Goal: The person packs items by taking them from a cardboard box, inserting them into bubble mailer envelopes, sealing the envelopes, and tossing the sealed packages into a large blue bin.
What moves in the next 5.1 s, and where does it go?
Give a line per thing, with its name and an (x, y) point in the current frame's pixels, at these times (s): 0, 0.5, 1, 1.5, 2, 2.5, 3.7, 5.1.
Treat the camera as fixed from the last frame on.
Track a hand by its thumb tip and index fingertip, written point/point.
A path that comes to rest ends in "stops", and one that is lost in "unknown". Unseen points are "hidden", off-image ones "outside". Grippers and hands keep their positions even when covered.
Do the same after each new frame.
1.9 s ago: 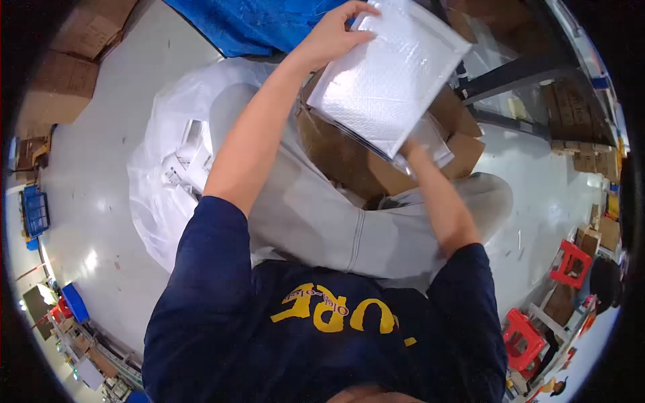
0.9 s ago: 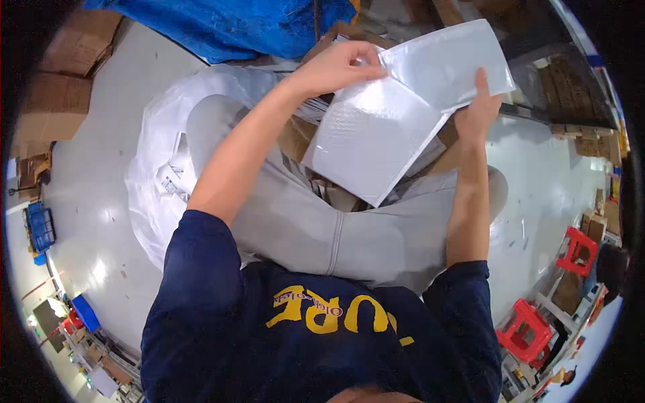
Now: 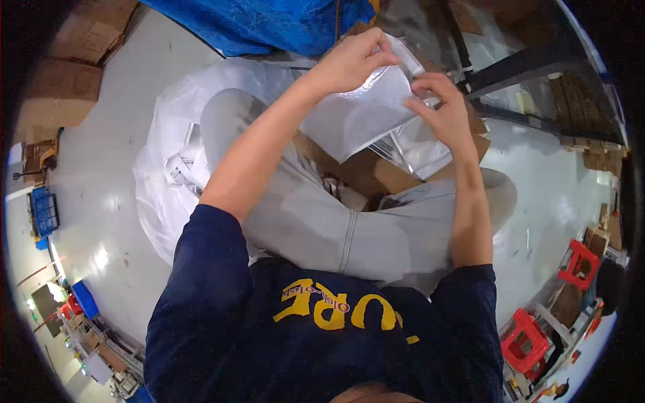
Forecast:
white bubble mailer: (361, 109) (369, 130) (372, 141) (371, 140) (375, 145) (400, 130) hidden hidden
left hand: (387, 60)/(382, 58) (404, 81)/(416, 51) (413, 90)/(434, 43) (414, 95)/(425, 40) (419, 96)/(418, 37) (385, 50)/(387, 19) unknown
right hand: (411, 97)/(413, 87) (410, 87)/(414, 74) (423, 81)/(419, 71) (435, 78)/(430, 68) (451, 78)/(446, 70) (452, 82)/(446, 82) unknown

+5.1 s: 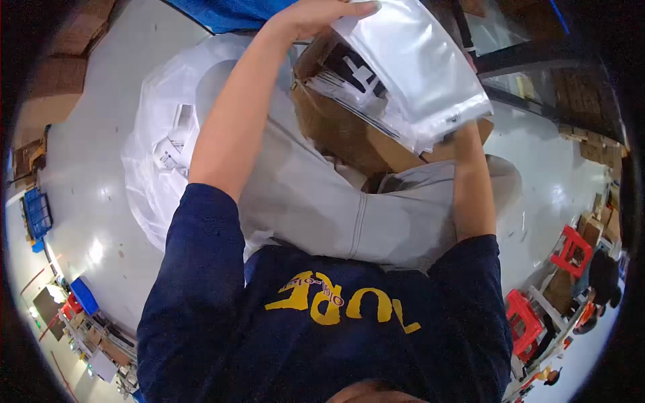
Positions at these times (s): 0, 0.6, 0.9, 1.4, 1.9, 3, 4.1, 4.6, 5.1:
empty silvery plastic pouch: (418, 65) (425, 49) (419, 33) (392, 60) (432, 35) (391, 61) (430, 107) stops
white bubble mailer: hidden (461, 0) outside (415, 22) outside (323, 99) (328, 59) (302, 59) (317, 65)
black item in clear pouch: hidden hidden hidden hidden hidden hidden (395, 118) (395, 118) (372, 110)
left hand: (380, 25)/(378, 24) outside outside outside outside (385, 39)/(380, 29) (322, 44)/(329, 37) (299, 13)/outside (325, 15)/(325, 1)
right hand: (462, 61)/(463, 56) (482, 56)/(474, 37) (475, 54)/(471, 47) (456, 58)/(457, 55) (490, 54)/(484, 54) (470, 62)/(462, 36) (363, 120)/(360, 92) (383, 86)/(380, 71) (368, 112)/(383, 99)

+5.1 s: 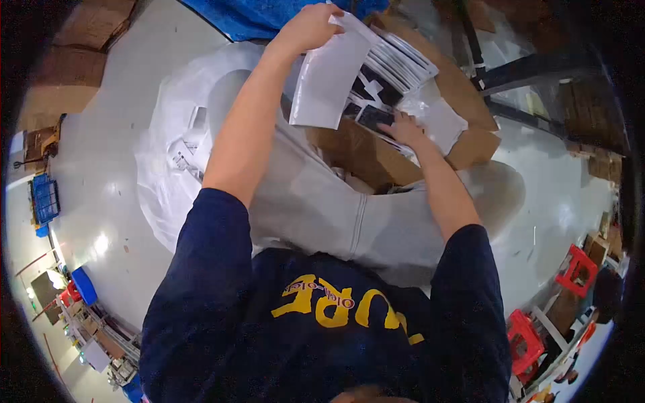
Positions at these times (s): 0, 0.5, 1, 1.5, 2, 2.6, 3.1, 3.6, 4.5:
white bubble mailer: (329, 76) (324, 75) (387, 132) (395, 120) (395, 107) (382, 100) (387, 100) (398, 82) (388, 109)
black item in clear pouch: (381, 123) (413, 81) (484, 51) (469, 64) (465, 61) (454, 66) (453, 59) (435, 60) hidden
left hand: (337, 28)/(337, 15) (326, 32)/(323, 24) (392, 74)/(395, 72) (407, 57)/(406, 57) (402, 55)/(401, 51) (415, 56)/(409, 51) (415, 51)/(403, 48) (416, 49)/(404, 45) (413, 71)/(412, 61)
right hand: (377, 124)/(392, 112) (423, 89)/(431, 84) (513, 74)/(514, 67) (473, 80)/(476, 65) (487, 80)/(491, 70) (490, 73)/(491, 64) (490, 73)/(493, 65) (445, 77)/(446, 64) (423, 91)/(422, 77)

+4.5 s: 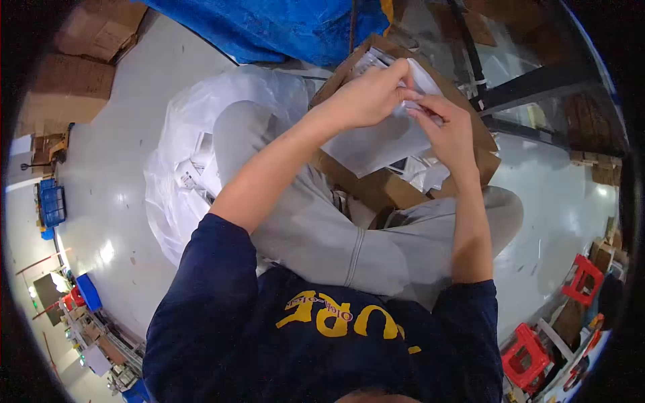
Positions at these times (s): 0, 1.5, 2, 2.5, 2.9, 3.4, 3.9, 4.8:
white bubble mailer: (381, 136) (403, 134) hidden hidden hidden hidden hidden hidden
black item in clear pouch: (399, 164) (399, 164) (399, 164) (399, 164) (377, 145) (372, 142) (378, 149) (379, 145)
left hand: (405, 97)/(404, 87) (388, 64)/(405, 54) unknown
right hand: (416, 116)/(414, 102) (464, 104)/(463, 112) unknown

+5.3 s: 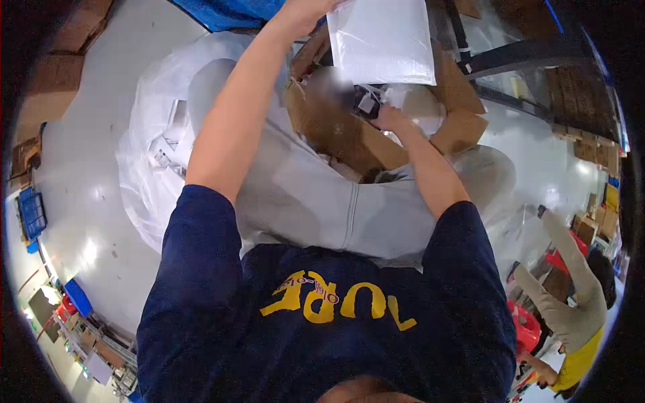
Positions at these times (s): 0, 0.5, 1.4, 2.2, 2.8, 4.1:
white bubble mailer: (383, 40) (373, 36) (379, 92) (383, 64) (412, 67) hidden
black item in clear pouch: (365, 103) (368, 101) (471, 48) hidden hidden hidden
left hand: outside outside (379, 52)/(380, 49) (390, 33)/(391, 30) (389, 20)/outside unknown
right hand: (370, 125)/(380, 105) (369, 101)/(386, 85) (515, 65)/(522, 62) (401, 60)/(407, 51) (487, 56)/(486, 49) (441, 54)/(438, 46)

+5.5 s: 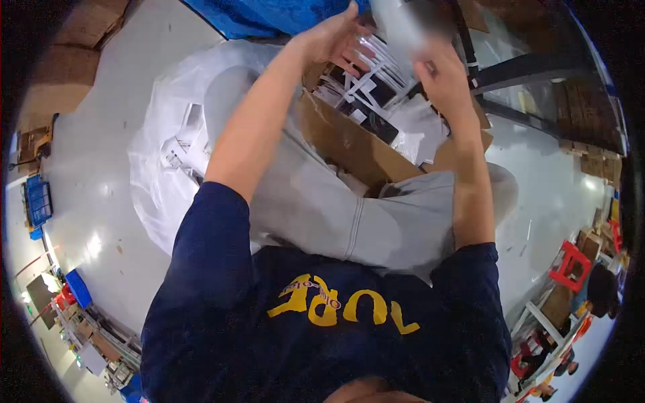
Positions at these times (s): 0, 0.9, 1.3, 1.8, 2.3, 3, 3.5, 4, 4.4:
white bubble mailer: (401, 28) (352, 36) (351, 63) (381, 116) (392, 123) (370, 114) (376, 114) (371, 115) (385, 127)
black item in clear pouch: (368, 121) (367, 115) (464, 46) (482, 71) (487, 72) (441, 72) (432, 74) hidden hidden
left hand: (370, 32)/(379, 35) (336, 10)/outside (341, 17)/(339, 5) (402, 73)/(400, 69) (409, 75)/(403, 69) (407, 65)/(398, 64) (417, 67)/(407, 66) (412, 64)/(400, 57) (422, 88)/(434, 53)
right hand: (417, 58)/(416, 53) (377, 126)/(381, 115) (473, 65)/(475, 61) (506, 82)/(511, 77) (514, 85)/(521, 75) (470, 77)/(475, 63) (445, 83)/(450, 74) (409, 95)/(415, 82) (433, 77)/(431, 73)

